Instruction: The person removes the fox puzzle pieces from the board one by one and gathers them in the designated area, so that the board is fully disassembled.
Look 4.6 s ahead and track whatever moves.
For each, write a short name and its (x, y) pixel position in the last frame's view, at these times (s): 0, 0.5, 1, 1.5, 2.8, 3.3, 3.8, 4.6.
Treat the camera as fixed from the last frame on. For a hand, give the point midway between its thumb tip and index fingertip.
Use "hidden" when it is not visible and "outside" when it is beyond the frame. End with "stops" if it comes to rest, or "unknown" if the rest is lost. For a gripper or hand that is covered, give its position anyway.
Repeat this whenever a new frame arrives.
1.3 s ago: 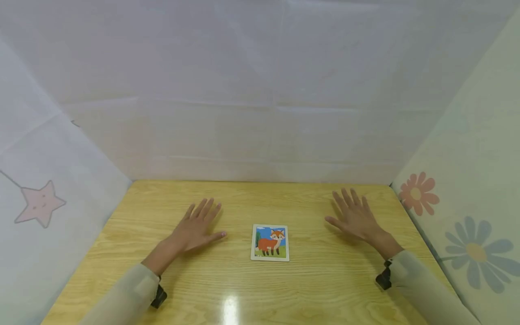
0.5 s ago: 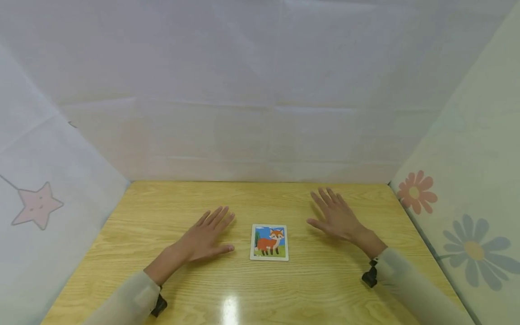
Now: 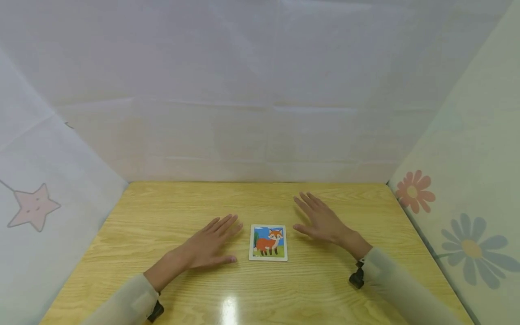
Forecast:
left hand: (232, 242) (236, 252) unknown
right hand: (288, 212) (277, 218) (266, 224) (260, 225) (251, 231) stops

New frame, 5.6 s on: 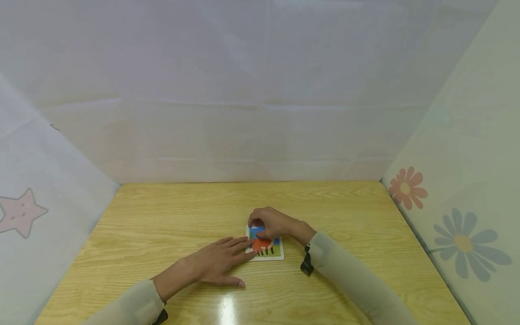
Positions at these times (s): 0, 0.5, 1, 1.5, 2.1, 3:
blue puzzle piece with green treetop: (254, 231) (254, 231) (255, 231) (254, 231) (255, 231) (267, 225)
right hand: (246, 231) (246, 231) (246, 231) (247, 231) (247, 233) (260, 225)

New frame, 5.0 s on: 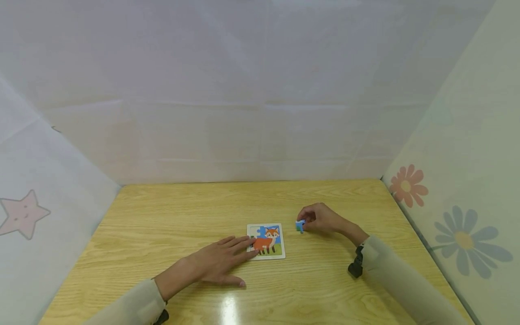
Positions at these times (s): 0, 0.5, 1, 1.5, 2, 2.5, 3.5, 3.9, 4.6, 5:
right hand: (294, 225) (294, 226) (294, 226) (286, 223) (271, 224) (261, 228) (256, 232) stops

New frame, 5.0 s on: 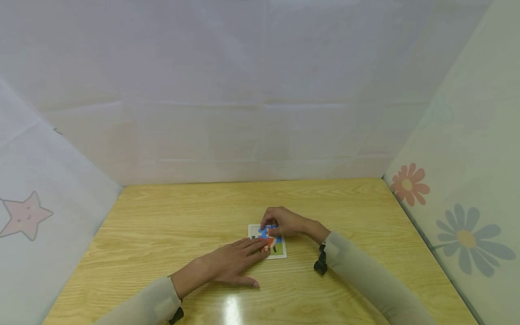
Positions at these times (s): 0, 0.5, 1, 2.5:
blue sky puzzle piece with fox ear: (266, 231) (266, 231) (266, 231) (290, 222)
right hand: (258, 232) (259, 233) (259, 231) (282, 223)

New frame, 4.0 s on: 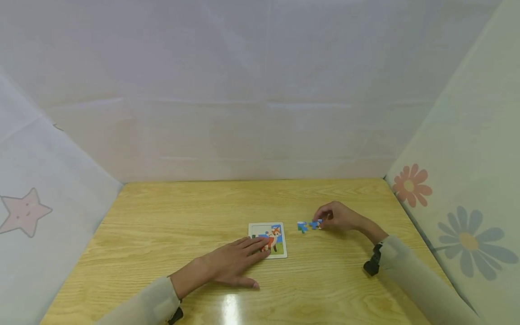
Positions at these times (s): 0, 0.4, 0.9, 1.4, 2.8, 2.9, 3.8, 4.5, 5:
right hand: (310, 225) (310, 224) (310, 224) (309, 223) (281, 224) (278, 225) (270, 230) stops

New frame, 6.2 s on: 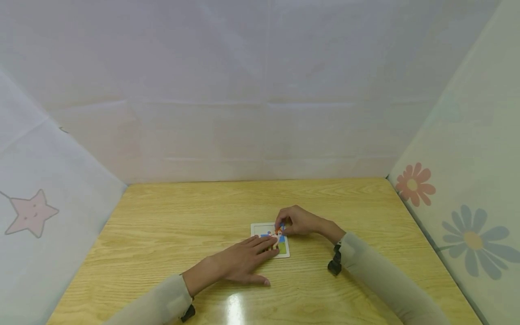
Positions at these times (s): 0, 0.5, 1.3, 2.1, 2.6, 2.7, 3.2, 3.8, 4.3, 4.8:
puzzle piece with orange fox face: (280, 229) (281, 228) (292, 224) (310, 220) (321, 218) (324, 220) (331, 223) stops
right hand: (272, 232) (273, 231) (283, 226) (301, 220) (313, 220) (315, 221) (324, 223) stops

